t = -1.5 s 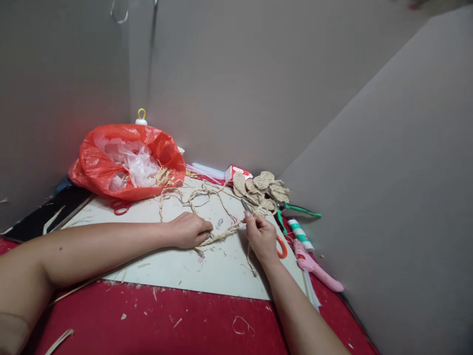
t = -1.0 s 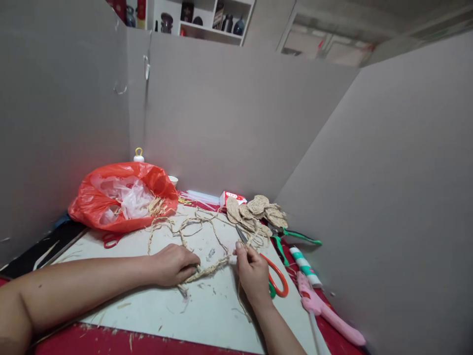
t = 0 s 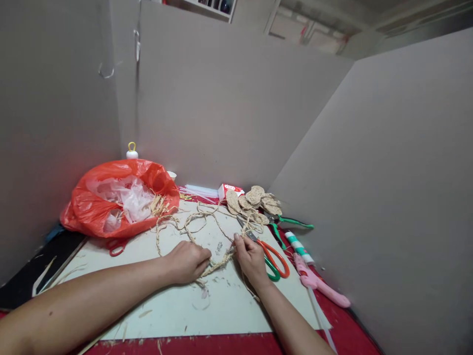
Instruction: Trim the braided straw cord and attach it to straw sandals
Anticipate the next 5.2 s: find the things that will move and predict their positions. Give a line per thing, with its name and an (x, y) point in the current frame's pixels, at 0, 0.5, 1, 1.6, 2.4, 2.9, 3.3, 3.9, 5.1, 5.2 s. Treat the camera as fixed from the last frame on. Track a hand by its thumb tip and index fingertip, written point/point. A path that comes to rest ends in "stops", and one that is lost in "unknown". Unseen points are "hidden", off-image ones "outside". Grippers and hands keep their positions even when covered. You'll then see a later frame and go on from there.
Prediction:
long braided straw cord: (218, 262) (219, 256) (204, 234) (195, 238) (211, 247) (201, 250) (194, 238) (208, 237) (222, 103) (223, 87)
left hand: (207, 263)/(203, 265) (208, 262)/(204, 264) (198, 206)/(191, 213) (211, 197)/(215, 192) (246, 239)/(234, 245) (240, 219)/(227, 222) (217, 198)/(209, 206) (229, 270)/(218, 245) unknown
right hand: (236, 238)/(237, 250) (253, 234)/(244, 244) (270, 231)/(257, 241) (261, 228)/(251, 240) (246, 234)/(234, 244) (225, 270)/(230, 277) (240, 245)/(240, 258) (245, 233)/(243, 244) stops

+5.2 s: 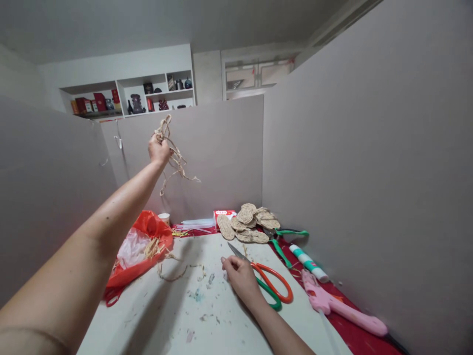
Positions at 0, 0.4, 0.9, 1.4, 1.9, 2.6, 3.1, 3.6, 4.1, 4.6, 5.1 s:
long braided straw cord: (172, 151) (212, 177) (226, 228) stops
short straw cord offcut: (173, 273) (173, 273) (173, 273) (168, 273) (173, 234) hidden hidden hidden hidden hidden hidden
left hand: (166, 143)/(167, 139) (208, 171)/(211, 168) (214, 253)/(214, 240) (186, 267)/(181, 268) (182, 221)/(178, 227) (183, 231)/(184, 229) (147, 346)/(150, 336) (138, 300)/(144, 296) (207, 259)/(214, 244) (217, 259)/(220, 251) (223, 257)/(224, 252)
right hand: (222, 257)/(227, 271) (221, 260)/(226, 274) (220, 264)/(228, 277) (218, 265)/(227, 279) (219, 265)/(229, 279) (219, 267)/(226, 281) (217, 271)/(223, 282) (217, 269)/(225, 283) (215, 275)/(215, 263) (218, 262)/(221, 264) (223, 259)/(226, 264)

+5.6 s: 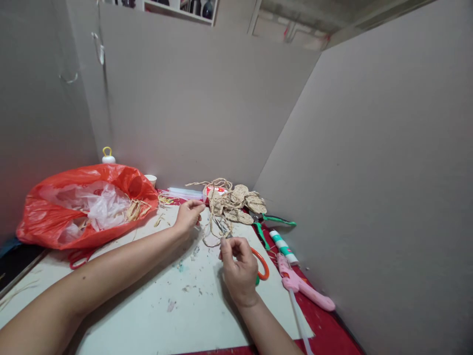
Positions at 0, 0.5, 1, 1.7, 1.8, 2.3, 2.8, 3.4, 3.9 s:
long braided straw cord: (218, 202) (216, 202) (204, 220) (184, 247) (178, 246) (212, 263) (197, 277) (191, 277) (178, 276)
left hand: (208, 205)/(205, 205) (208, 183)/(204, 186) (194, 222)/(198, 221) unknown
right hand: (225, 243)/(225, 250) (211, 242)/(208, 239) (218, 236)/(209, 235) (190, 277)/(184, 272) (178, 300)/(171, 300) (233, 230)/(215, 225) (233, 230)/(222, 228) (204, 251)/(212, 229) (222, 241)/(209, 256)

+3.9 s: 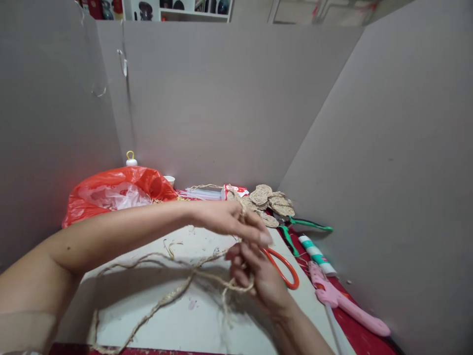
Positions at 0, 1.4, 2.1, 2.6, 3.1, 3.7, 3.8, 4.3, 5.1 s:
long braided straw cord: (200, 274) (230, 271) (206, 274) (207, 270) (220, 254) (221, 247) (219, 242) (208, 267) (208, 267)
woven straw sandal with straps: (282, 206) (282, 206) (282, 206) (282, 206) (278, 201) (284, 160) (268, 151) (204, 177) (219, 156)
left hand: (272, 245)/(268, 249) (216, 257)/(218, 249) (214, 227)/(212, 233) (219, 241)/(217, 247) (220, 246)/(220, 251) (220, 249)/(222, 240) (218, 242)/(212, 223) (186, 181)/(189, 173) (206, 156)/(202, 142)
right hand: (244, 243)/(230, 258) (248, 235)/(238, 249) (218, 255)/(220, 266) (244, 221)/(244, 228) (279, 196)/(284, 194) (289, 159)/(299, 155) (275, 149)/(289, 141) (215, 162)/(215, 156) (233, 151)/(231, 141)

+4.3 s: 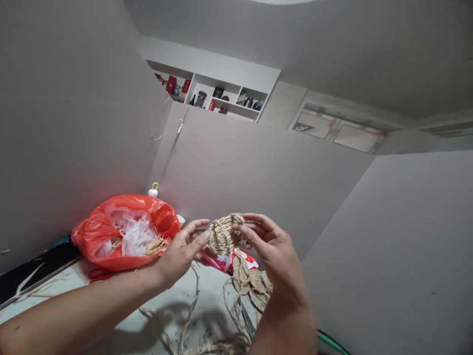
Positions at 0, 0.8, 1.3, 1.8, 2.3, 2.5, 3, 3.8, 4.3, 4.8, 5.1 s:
woven straw sandal with straps: (225, 234) (245, 221) (243, 260) (239, 264) (249, 250) (247, 249) (246, 250) (246, 240) (241, 245) (233, 233) (235, 236)
left hand: (210, 231)/(211, 223) (236, 218)/(233, 203) (234, 226)/(237, 233) (235, 228)/(238, 235) (236, 231)/(231, 235) (234, 229)/(230, 233) (232, 230)/(235, 227) (236, 242)/(232, 216) (231, 241)/(233, 220) (226, 230)/(225, 211) (231, 236)/(229, 210)
right hand: (241, 225)/(241, 218) (260, 222)/(258, 211) (278, 236)/(277, 222) (257, 248)/(250, 239) (266, 235)/(269, 232) (268, 239)/(268, 234) (271, 239)/(272, 226) (266, 233)/(269, 226) (262, 239)/(265, 229) (247, 257)/(249, 210) (247, 251)/(244, 214)

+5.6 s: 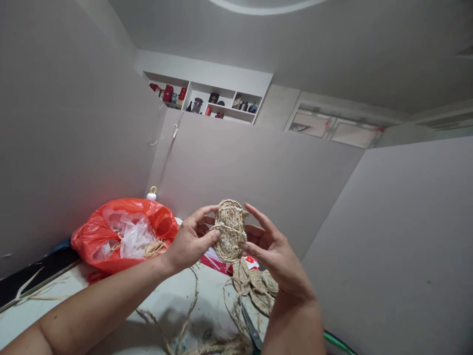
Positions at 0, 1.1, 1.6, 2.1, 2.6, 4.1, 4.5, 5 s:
woven straw sandal with straps: (230, 231) (231, 231) (234, 237) (231, 236) (231, 234) (220, 247) (217, 258) (216, 260)
woven straw sandal sole: hidden hidden hidden hidden hidden (293, 277) (282, 276) (284, 266)
left hand: (222, 233)/(222, 210) (218, 222)/(216, 229) (221, 225)/(215, 231) (220, 225)/(215, 230) (220, 226)/(220, 226) (227, 269)/(223, 271) (222, 274)/(215, 285) (220, 276)/(214, 286)
right hand: (242, 242)/(244, 206) (246, 227)/(243, 228) (250, 235)/(250, 240) (248, 234)/(247, 241) (247, 231)/(242, 231) (230, 249)/(234, 251) (274, 257)/(296, 264) (282, 261)/(284, 262)

